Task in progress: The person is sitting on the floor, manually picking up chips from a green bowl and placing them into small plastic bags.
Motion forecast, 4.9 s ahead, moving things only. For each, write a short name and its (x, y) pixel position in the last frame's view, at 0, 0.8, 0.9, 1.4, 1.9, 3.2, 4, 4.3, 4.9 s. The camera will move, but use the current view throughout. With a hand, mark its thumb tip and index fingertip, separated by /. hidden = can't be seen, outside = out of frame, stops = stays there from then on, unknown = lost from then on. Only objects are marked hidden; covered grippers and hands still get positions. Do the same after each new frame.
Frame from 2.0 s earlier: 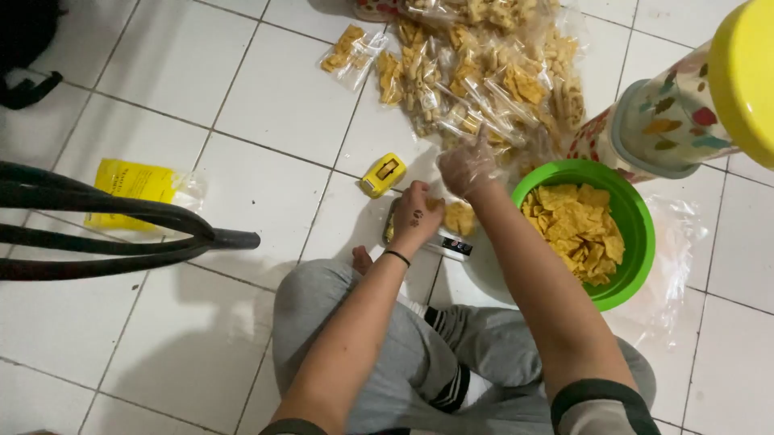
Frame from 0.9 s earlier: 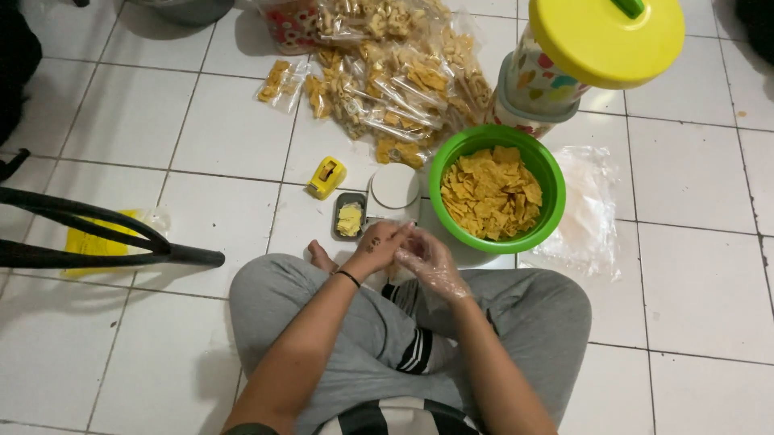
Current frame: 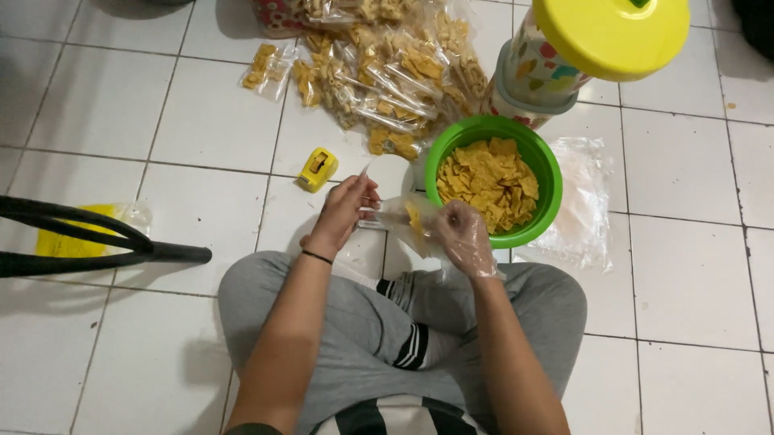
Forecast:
small clear plastic bag of chips: (409, 221) (390, 200) (391, 201) (391, 202) (393, 203) (392, 204) (378, 180) (383, 185) (380, 171)
left hand: (364, 175)/(375, 188) (362, 181)/(371, 192) (362, 180)/(373, 192) (364, 183)/(374, 195) (369, 183)/(378, 198) (363, 184)/(375, 196) (354, 180)/(373, 199) (347, 175)/(364, 186) (362, 183)/(376, 204)
right hand: (434, 220)/(436, 227) (477, 201)/(490, 188) (468, 211)/(485, 203) (485, 199)/(495, 203) (472, 202)/(479, 194) (486, 197)/(491, 201) (493, 180)/(497, 167) (432, 222)/(442, 181) (397, 139)/(397, 134)

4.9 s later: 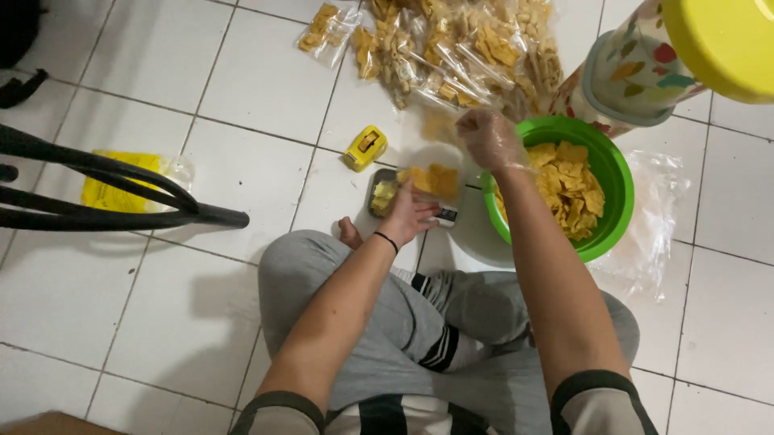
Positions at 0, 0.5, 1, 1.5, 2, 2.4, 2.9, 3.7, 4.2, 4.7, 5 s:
small clear plastic bag of chips: (433, 163) (437, 158) (445, 159) (445, 159) (445, 159) (440, 164) (431, 159) (418, 216) (421, 243) (416, 228) (367, 163)
left hand: (409, 173)/(417, 194) (410, 179)/(411, 182) (411, 167)/(414, 174) (383, 164)/(388, 171) (386, 162)/(388, 166) (364, 148)/(367, 148) (377, 154)/(378, 154) (412, 196)/(411, 213) (429, 230)/(427, 246) (397, 214)/(382, 243) (307, 145)/(335, 157)
right hand: (458, 131)/(458, 126) (483, 128)/(484, 115) (511, 215)/(524, 208) (513, 214)/(523, 209) (522, 216)/(527, 204) (461, 166)/(464, 141) (490, 110)/(460, 121) (429, 239)/(418, 230) (413, 253)/(422, 240) (445, 213)/(447, 223) (398, 152)/(400, 164)

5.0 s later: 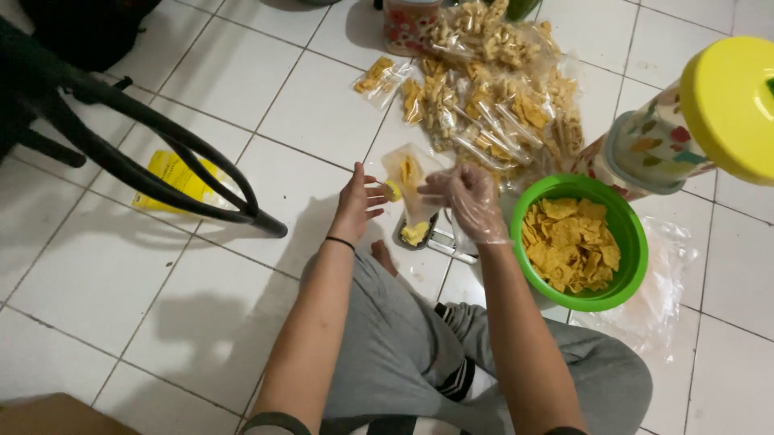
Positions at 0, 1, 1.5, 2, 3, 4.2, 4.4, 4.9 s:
small clear plastic bag of chips: (414, 181) (394, 167) (387, 170) (390, 169) (409, 180) (443, 244) stops
small round-logo label: hidden hidden hidden (429, 211) (458, 182) (453, 220) (461, 224) (448, 237)
left hand: (356, 162)/(375, 177) (349, 154)/(366, 163) (354, 154)/(370, 166) (356, 156)/(371, 167) (371, 156)/(384, 174) (438, 230)/(440, 234) (436, 229)/(439, 235) (442, 222)/(440, 241)
right hand: (443, 176)/(443, 187) (420, 228)/(418, 228) (412, 224)/(416, 225) (423, 218)/(421, 213) (459, 184)/(468, 188) (453, 223)/(463, 227) (464, 225)/(473, 230) (452, 237)/(455, 240)

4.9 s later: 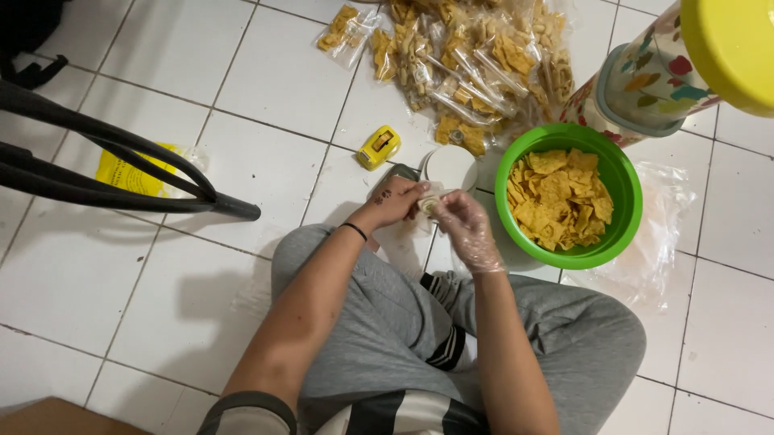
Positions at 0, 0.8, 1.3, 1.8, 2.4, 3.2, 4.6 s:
small clear plastic bag of chips: (423, 215) (421, 231) (427, 232) (448, 193) (459, 193) (456, 193) (460, 213)
small round-logo label: (428, 204) (428, 216) (439, 227) (461, 197) (460, 193) (450, 190) hidden
left hand: (422, 188)/(421, 208) (428, 203)/(426, 222) (431, 213)/(418, 236) (401, 162)/(396, 174) (447, 175)/(448, 174) (454, 168)/(445, 161) (450, 200)/(452, 190)
right hand: (431, 204)/(435, 206) (433, 217)/(437, 219) (443, 231)/(443, 227) (470, 188)/(480, 181) (469, 195)/(476, 202) (472, 188)/(472, 191) (508, 181)/(500, 193)

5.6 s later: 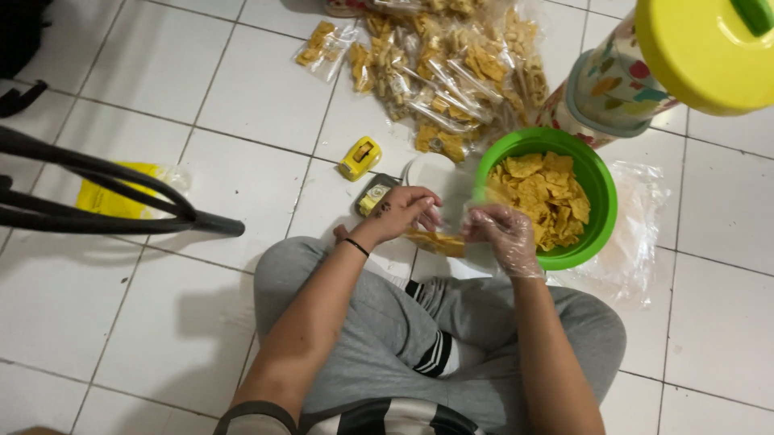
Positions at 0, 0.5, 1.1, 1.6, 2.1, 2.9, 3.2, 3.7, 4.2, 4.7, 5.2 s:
left hand: (429, 200)/(439, 205) (427, 202)/(438, 199) (420, 201)/(432, 205) (433, 214)/(434, 204) (426, 194)/(429, 200) (436, 205)/(428, 180) (435, 227)/(436, 222) (432, 224)/(435, 224) (423, 202)/(433, 197) (428, 211)/(432, 201) (425, 200)/(429, 194)
right hand: (473, 215)/(473, 213) (485, 215)/(487, 205) (487, 226)/(485, 215) (475, 225)/(488, 199) (482, 221)/(485, 215) (481, 223)/(483, 219) (471, 231)/(472, 222) (465, 234)/(466, 228) (490, 225)/(493, 214) (485, 232)/(493, 215) (482, 221)/(486, 215)

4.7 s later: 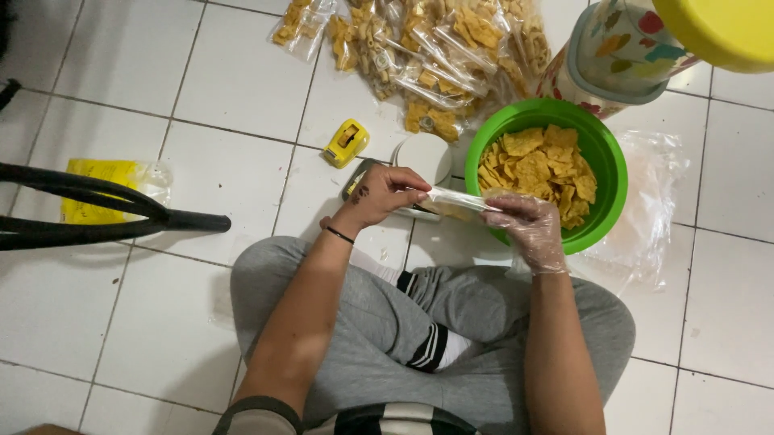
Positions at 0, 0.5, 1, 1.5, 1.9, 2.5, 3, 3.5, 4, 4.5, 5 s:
small clear plastic bag of chips: (455, 204) (450, 206) (450, 204) (450, 209) (452, 204) (441, 216) (444, 203) (437, 221) (436, 227) (420, 222) (375, 164)
small round-logo label: hidden hidden hidden hidden hidden (432, 227) (431, 228) (429, 229) (430, 238) (414, 229) hidden
left hand: (423, 200)/(427, 189) (420, 188)/(425, 181) (417, 194)/(421, 181) (419, 186)/(425, 182) (419, 193)/(422, 182) (416, 182)/(424, 177) (418, 191)/(423, 178) (411, 191)/(417, 184) (414, 198)/(420, 191) (405, 205)/(408, 194) (351, 146)/(344, 132)
right hand: (486, 219)/(494, 200) (483, 208)/(487, 201) (478, 215)/(485, 201) (488, 205)/(488, 200) (480, 212)/(486, 199) (486, 209)/(487, 203) (477, 209)/(481, 201) (473, 214)/(472, 206) (468, 215)/(471, 209) (442, 223)/(450, 216) (383, 157)/(387, 152)

